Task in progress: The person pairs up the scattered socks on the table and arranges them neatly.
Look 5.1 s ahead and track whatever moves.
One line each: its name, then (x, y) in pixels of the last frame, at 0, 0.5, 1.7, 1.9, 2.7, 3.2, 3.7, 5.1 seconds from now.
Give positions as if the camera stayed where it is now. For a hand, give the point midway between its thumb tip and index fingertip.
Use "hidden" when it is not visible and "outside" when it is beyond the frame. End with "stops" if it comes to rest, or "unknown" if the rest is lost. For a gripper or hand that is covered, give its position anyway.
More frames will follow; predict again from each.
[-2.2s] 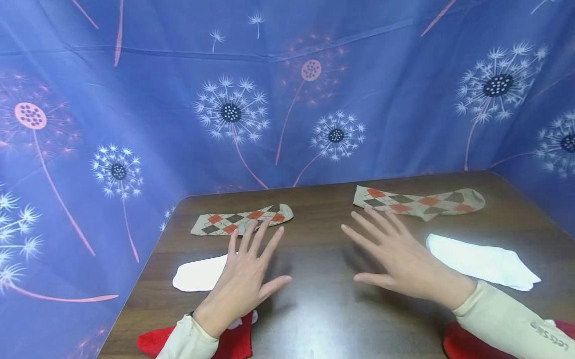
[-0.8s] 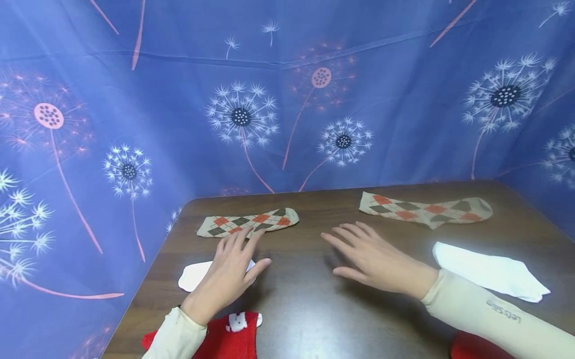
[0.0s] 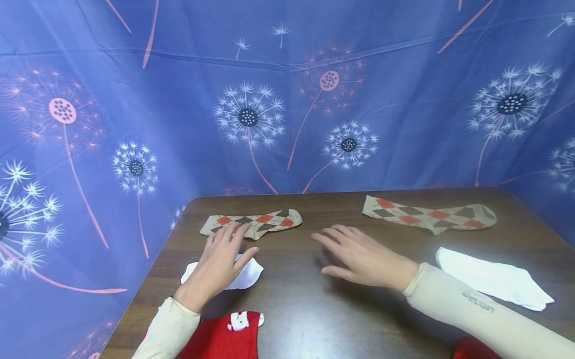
left hand: (257, 239) (248, 240) (217, 234) (214, 233) (218, 226) stops
right hand: (322, 255) (317, 249) (305, 236) (301, 234) (293, 225) (296, 223) stops

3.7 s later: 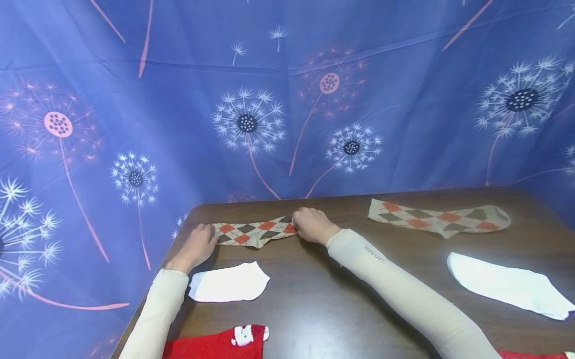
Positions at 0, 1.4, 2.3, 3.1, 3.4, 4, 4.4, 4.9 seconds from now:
beige argyle sock: (255, 232) (256, 232) (257, 233) (261, 228) (267, 227) (275, 227) (281, 227) (291, 232)
left hand: (219, 233) (220, 231) (217, 237) (220, 230) (225, 229) (233, 227) (237, 226) (245, 231)
right hand: (305, 229) (303, 227) (307, 221) (317, 215) (325, 214) (334, 215) (341, 215) (355, 221)

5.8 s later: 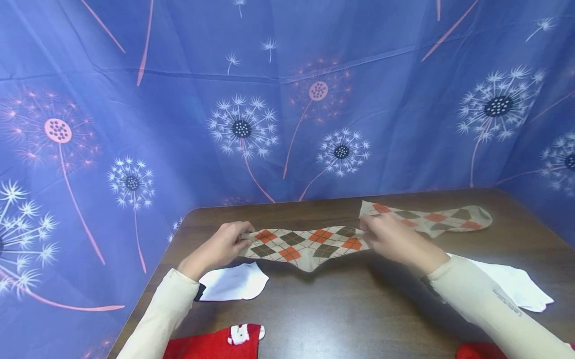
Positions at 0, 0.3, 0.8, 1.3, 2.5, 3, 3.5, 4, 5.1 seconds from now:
beige argyle sock: (304, 246) (309, 252) (317, 265) (323, 275) (338, 301) (346, 309) (349, 317) (351, 325) (349, 327)
left hand: (257, 242) (260, 246) (262, 260) (267, 271) (281, 290) (289, 298) (289, 308) (290, 319) (292, 309)
right hand: (373, 238) (376, 244) (388, 255) (397, 264) (427, 294) (432, 298) (430, 305) (434, 317) (424, 294)

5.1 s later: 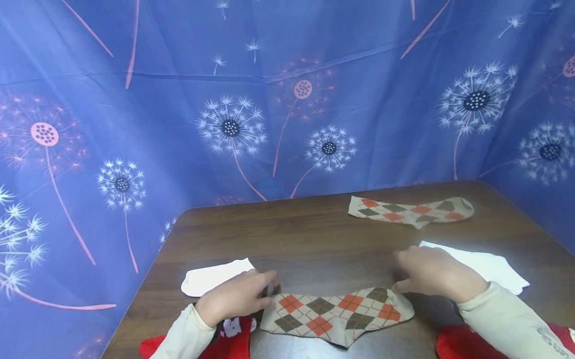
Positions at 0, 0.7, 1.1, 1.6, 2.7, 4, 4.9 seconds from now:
left hand: (281, 300) (297, 270) (305, 258) (318, 251) (338, 227) (345, 211) (356, 209)
right hand: (406, 282) (391, 234) (396, 229) (409, 224) (424, 218) (441, 209) (457, 202)

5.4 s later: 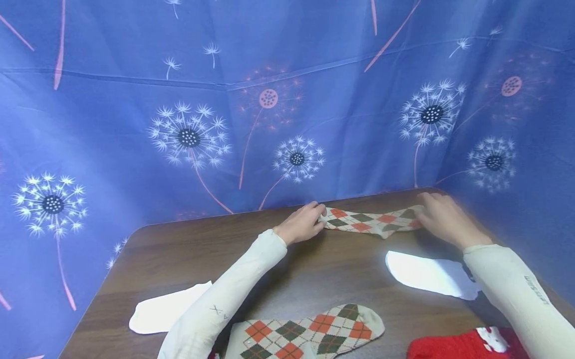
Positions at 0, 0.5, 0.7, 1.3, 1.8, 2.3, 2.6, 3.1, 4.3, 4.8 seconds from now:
beige argyle sock: (376, 221) (376, 222) (376, 222) (377, 223) (377, 223) (377, 224) (377, 225) (372, 223) (366, 226) (360, 228)
left hand: (331, 220) (337, 219) (339, 221) (342, 221) (337, 220) (339, 221) (333, 222) (323, 216) (316, 220) (311, 225)
right hand: (426, 205) (423, 207) (422, 207) (425, 210) (421, 214) (424, 224) (425, 223) (431, 221) (423, 220) (420, 219)

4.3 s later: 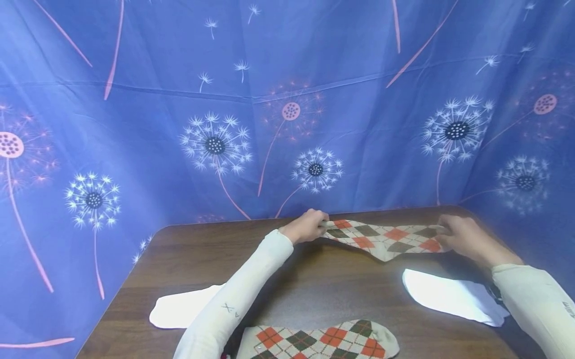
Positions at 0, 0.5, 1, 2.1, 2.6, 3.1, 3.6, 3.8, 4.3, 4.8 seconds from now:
beige argyle sock: (383, 239) (377, 241) (374, 244) (370, 253) (363, 256) (359, 260) (352, 268) (348, 271) (340, 281) (334, 290)
left hand: (332, 230) (327, 234) (322, 238) (315, 249) (308, 252) (302, 256) (296, 265) (291, 269) (279, 280) (269, 291)
right hand: (444, 237) (441, 236) (438, 237) (435, 248) (428, 249) (424, 253) (417, 258) (415, 262) (409, 270) (406, 278)

